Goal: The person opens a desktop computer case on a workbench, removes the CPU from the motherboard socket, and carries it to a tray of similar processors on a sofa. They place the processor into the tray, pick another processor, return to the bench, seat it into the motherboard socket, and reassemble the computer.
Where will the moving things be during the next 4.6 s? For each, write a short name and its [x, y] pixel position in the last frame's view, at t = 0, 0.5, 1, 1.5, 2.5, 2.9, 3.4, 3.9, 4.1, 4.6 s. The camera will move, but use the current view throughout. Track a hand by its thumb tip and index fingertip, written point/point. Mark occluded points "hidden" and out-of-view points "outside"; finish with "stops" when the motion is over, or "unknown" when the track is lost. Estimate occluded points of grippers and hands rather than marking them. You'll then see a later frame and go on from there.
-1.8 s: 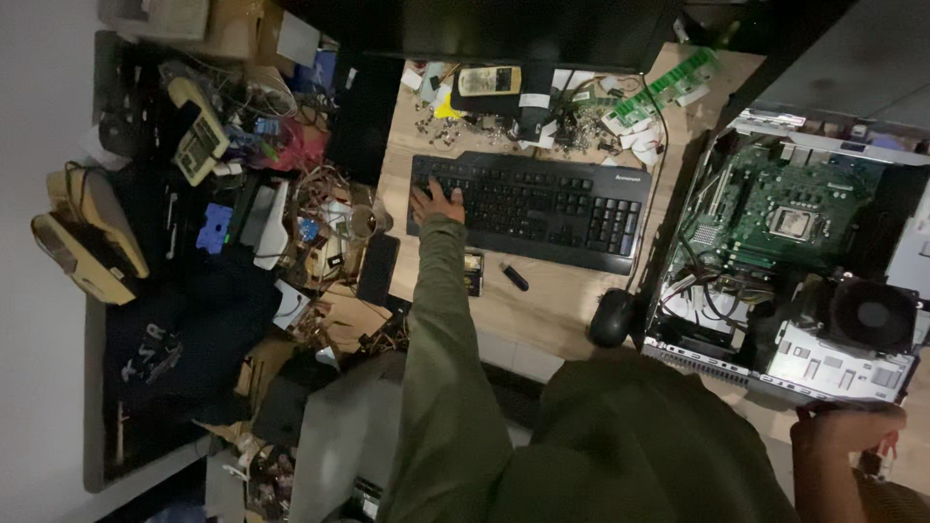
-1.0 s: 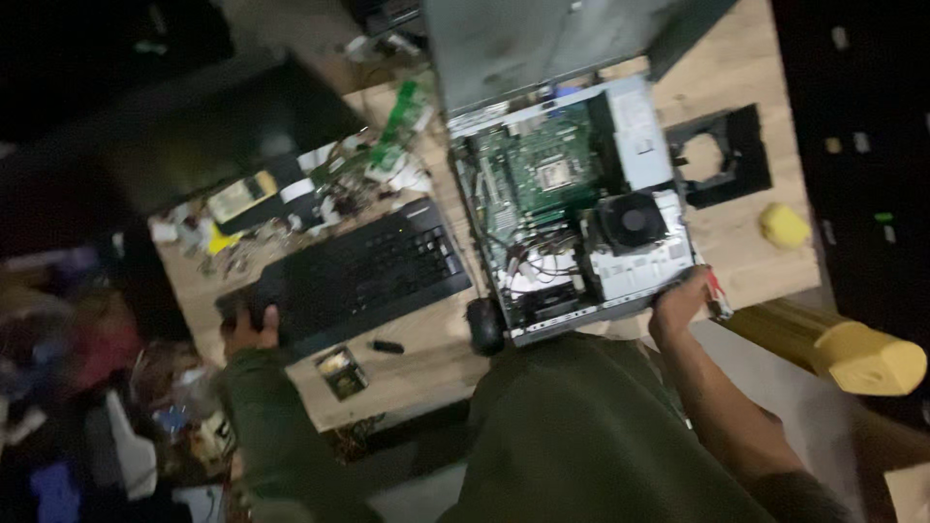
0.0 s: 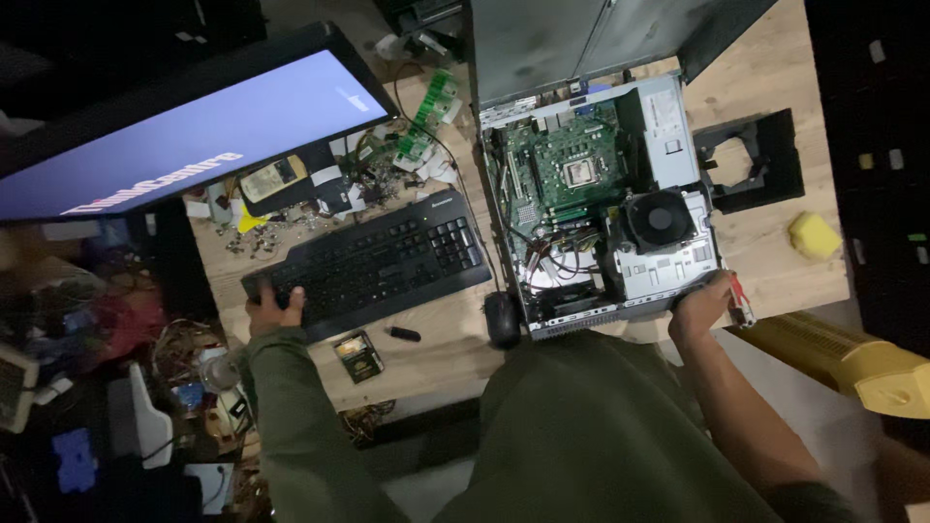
left hand: [306, 282]/[259, 268] [307, 257]/[266, 254] [299, 248]/[257, 238] [301, 246]/[258, 231] [284, 223]/[238, 216] [279, 217]/[234, 214] [288, 220]/[240, 212] [288, 223]/[238, 217] [291, 217]/[233, 208] [291, 220]/[233, 210]
right hand: [730, 267]/[713, 267] [710, 239]/[705, 234] [686, 238]/[700, 229] [392, 269]/[393, 230] [387, 246]/[386, 211] [387, 237]/[386, 200] [386, 239]/[386, 204] [385, 236]/[388, 199] [382, 235]/[383, 196] [390, 239]/[393, 203]

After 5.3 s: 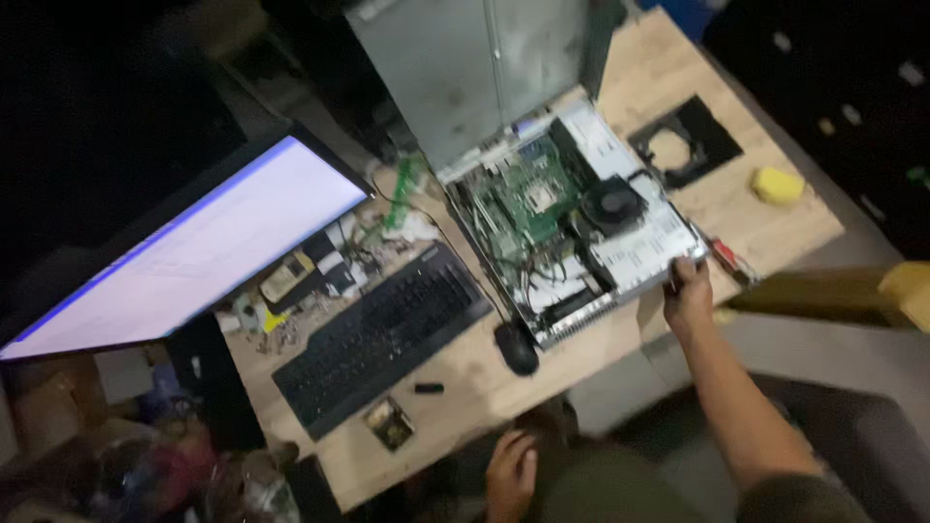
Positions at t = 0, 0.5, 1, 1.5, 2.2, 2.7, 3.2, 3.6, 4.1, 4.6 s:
small red thermal paste jar: hidden hidden hidden hidden [570, 296] [593, 173] [588, 170] [573, 208] [585, 184] [570, 184]
small round black jar lid: hidden hidden hidden hidden [577, 280] [606, 160] [605, 136] [604, 161] [603, 138] [603, 138]
left hand: [528, 447]/[527, 436] [370, 350]/[366, 346] [231, 311]/[224, 316] [210, 342]/[199, 348] [577, 299]/[564, 290] [587, 178]/[589, 174] [568, 153]/[588, 162] [538, 199]/[576, 197] [560, 176]/[584, 177] [568, 181]/[566, 177]
right hand: [679, 249]/[687, 238] [673, 237]/[686, 230] [681, 261]/[705, 258] [716, 295]/[768, 277] [579, 276]/[573, 283] [616, 169]/[602, 164] [609, 154]/[594, 133] [600, 172]/[595, 153] [621, 182]/[591, 176] [610, 205]/[580, 184]

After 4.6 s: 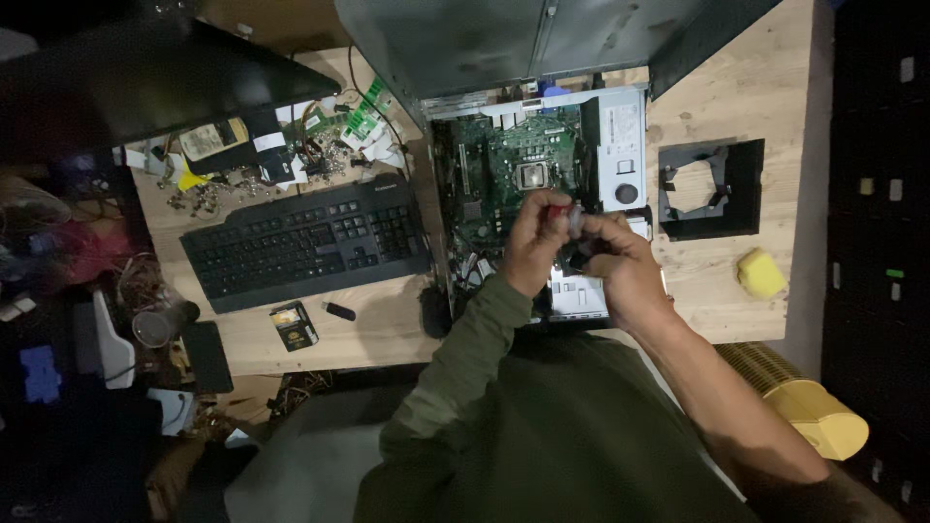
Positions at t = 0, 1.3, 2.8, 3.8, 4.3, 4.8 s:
small red thermal paste jar: [564, 218] [480, 244] [484, 230] [486, 229] [487, 227] [489, 222]
left hand: [562, 217]/[565, 203] [480, 248]/[472, 237] [489, 245]/[485, 238] [490, 244]/[486, 237] [487, 242]/[487, 236] [493, 239]/[491, 230]
right hand: [588, 268]/[572, 228] [600, 179]/[556, 160] [582, 167]/[537, 177] [587, 181]/[549, 171] [571, 173]/[533, 156] [585, 184]/[551, 161]

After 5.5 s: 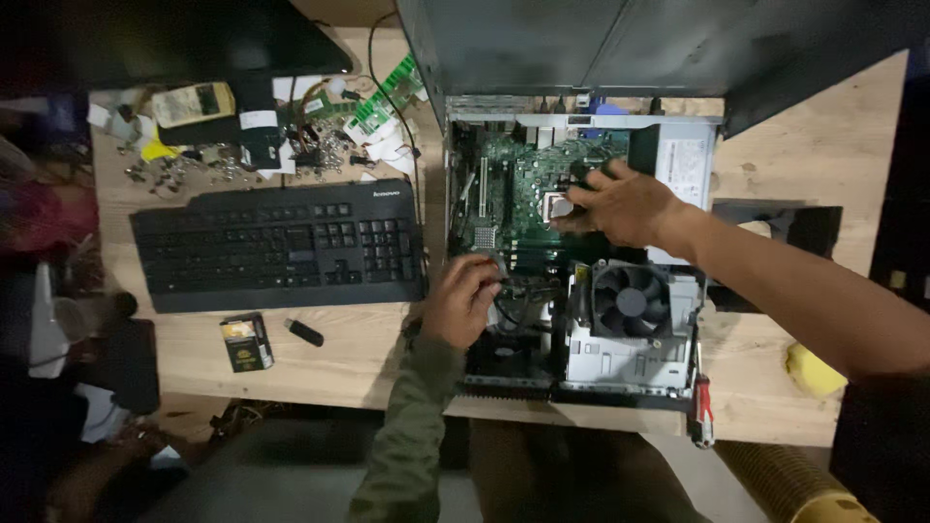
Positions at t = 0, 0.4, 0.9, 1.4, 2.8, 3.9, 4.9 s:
black CPU cooler fan with heatsink: [629, 301] [629, 301] [629, 301] [629, 301] [629, 301] [590, 169] [571, 191]
small red thermal paste jar: [494, 266] [485, 271] [484, 315] [452, 331] hidden [116, 184] [116, 184]
small round black jar lid: hidden hidden [690, 264] [689, 225] hidden [106, 184] [106, 184]
left hand: [495, 284]/[495, 273] [503, 280]/[491, 248] [493, 323]/[486, 289] [463, 333]/[475, 315] [206, 211]/[193, 192] [540, 284]/[543, 263] [536, 299]/[547, 279]
right hand: [609, 228]/[558, 230] [600, 227]/[570, 169] [573, 431]/[541, 401] [695, 235]/[682, 215] [546, 424]/[586, 383] [566, 208]/[625, 126] [546, 223]/[613, 157]

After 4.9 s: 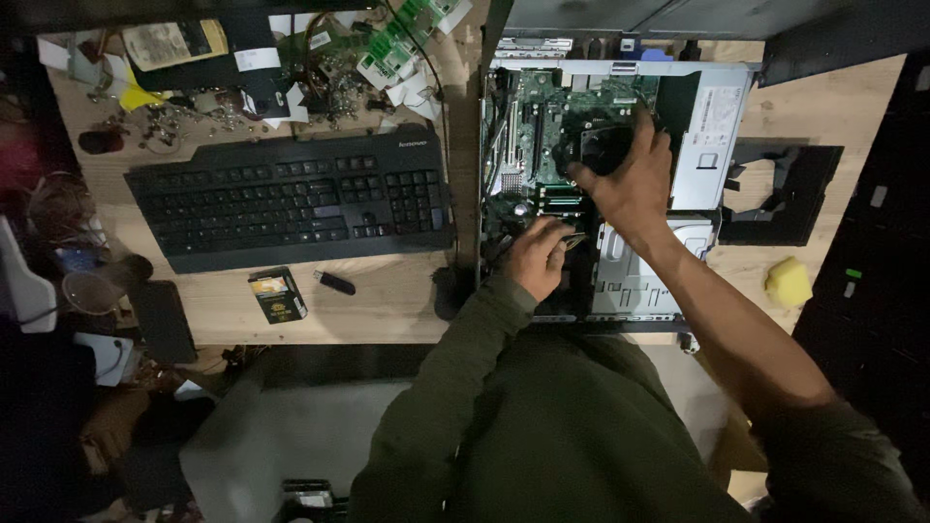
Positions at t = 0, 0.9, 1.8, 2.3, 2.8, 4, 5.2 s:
black CPU cooler fan with heatsink: [607, 148] [601, 153] [560, 150] [576, 146] [578, 140] [599, 143] [591, 141]
red-handled screwdriver: [689, 341] [689, 341] [689, 341] [689, 341] [681, 310] [683, 176] [684, 145]
left hand: [560, 246]/[571, 228] [559, 233]/[567, 213] [543, 178]/[539, 109] [565, 173]/[568, 102] [581, 175]/[575, 102] [624, 166]/[600, 109] [610, 153]/[642, 135]
right hand: [573, 174]/[646, 106] [567, 182]/[639, 114] [633, 265]/[675, 246] [654, 271]/[694, 252] [668, 313]/[688, 299] [664, 205]/[683, 184] [670, 158]/[703, 120]

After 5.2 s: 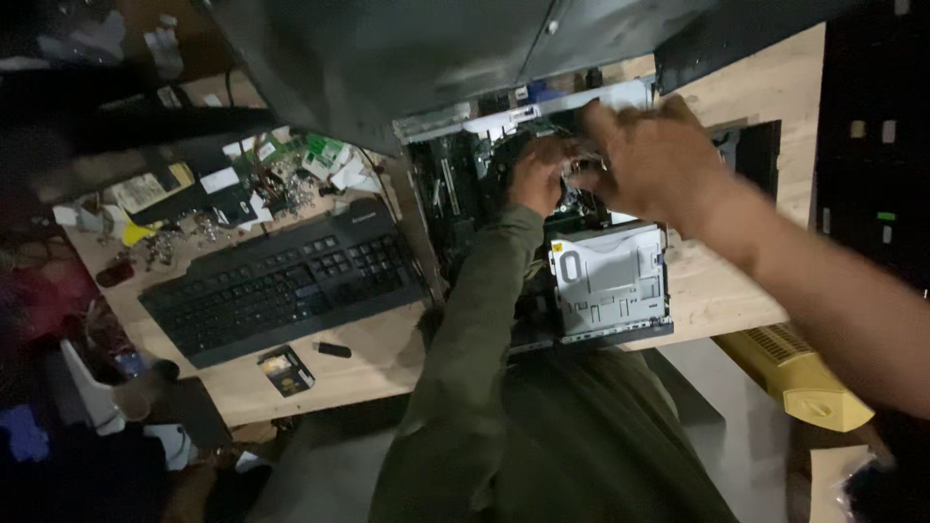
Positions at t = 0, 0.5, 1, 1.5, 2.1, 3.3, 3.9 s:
black CPU cooler fan with heatsink: [523, 167] [521, 167] [540, 167] [542, 159] stops
red-handled screwdriver: [584, 164] [577, 160] [576, 154] [567, 154] [578, 140] [563, 207] [538, 214]
left hand: [555, 168]/[577, 146] [549, 157]/[568, 135] [559, 135]/[559, 127] [563, 129]/[568, 120] [556, 136]/[568, 114] [520, 173]/[505, 127] [512, 177]/[514, 129]
right hand: [588, 172]/[609, 130] [569, 169]/[609, 122] [571, 150]/[584, 83] [564, 151]/[582, 96] [566, 131]/[605, 77] [578, 208]/[589, 184] [550, 216]/[555, 191]

